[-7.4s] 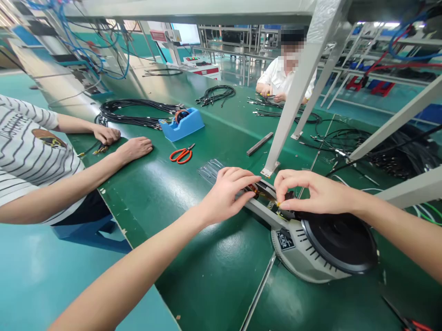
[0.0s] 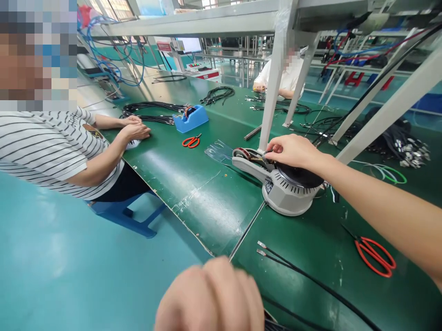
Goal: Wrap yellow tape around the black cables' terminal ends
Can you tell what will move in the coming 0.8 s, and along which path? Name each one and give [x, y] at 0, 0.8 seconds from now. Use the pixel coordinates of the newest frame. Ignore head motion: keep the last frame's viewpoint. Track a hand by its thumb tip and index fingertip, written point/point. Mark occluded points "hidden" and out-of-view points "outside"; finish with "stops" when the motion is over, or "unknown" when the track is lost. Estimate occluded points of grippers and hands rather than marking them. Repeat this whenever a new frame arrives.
left hand: [232, 309]/[251, 309] [272, 196]/[269, 185]
right hand: [266, 156]/[269, 153] [325, 180]/[309, 175]

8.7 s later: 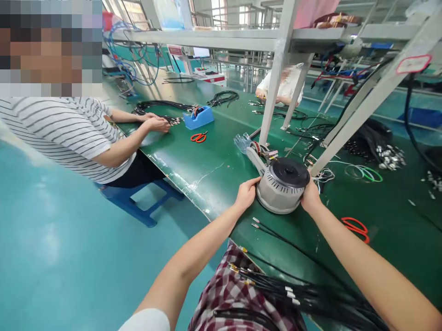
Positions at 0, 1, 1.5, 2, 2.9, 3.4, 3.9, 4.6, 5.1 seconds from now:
left hand: [255, 187]/[264, 179] [254, 194]/[261, 191] unknown

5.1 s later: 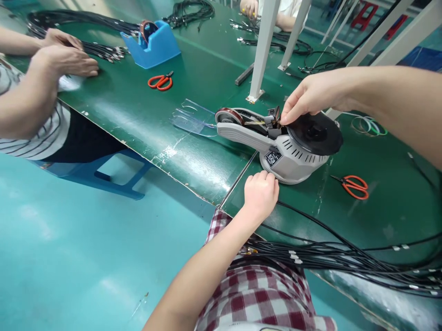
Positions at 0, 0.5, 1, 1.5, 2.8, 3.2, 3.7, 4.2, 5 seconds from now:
yellow tape strip: [261, 122] [262, 123] [258, 123] [259, 126] [265, 130] [270, 131] stops
left hand: [275, 180]/[272, 186] [275, 180]/[272, 185] [274, 180]/[272, 185] [274, 179]/[272, 185] [276, 183]/[275, 187] [277, 183]/[276, 187] [282, 185]/[280, 189] [283, 185]/[281, 188] [276, 183]/[274, 185]
right hand: [281, 121]/[283, 120] [278, 122]/[285, 120] [274, 125]/[288, 127] [275, 131]/[282, 132] [280, 135]/[294, 141] [286, 138]/[296, 140] [288, 139]/[293, 140] [287, 138]/[296, 141] [284, 138]/[295, 141]

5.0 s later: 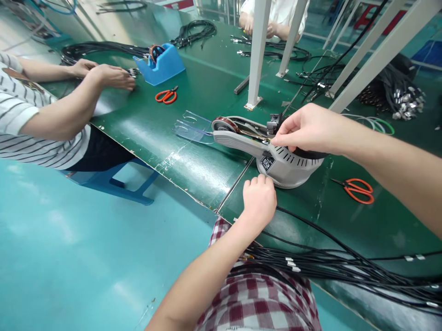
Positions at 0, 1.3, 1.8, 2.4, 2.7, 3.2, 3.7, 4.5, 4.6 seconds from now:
left hand: [271, 187]/[270, 189] [278, 194]/[278, 194] [276, 193]/[276, 193] [277, 194]/[277, 194] [265, 187]/[264, 188] [270, 189]/[269, 191] [242, 127]/[247, 129] [254, 129]/[248, 130] [254, 128]/[248, 132]
right hand: [270, 144]/[282, 146] [271, 143]/[279, 149] [272, 142]/[279, 149] [269, 143]/[280, 150] [273, 142]/[280, 149] [271, 143]/[278, 149] [270, 141]/[281, 145] [275, 134]/[286, 137] [274, 134]/[285, 137]

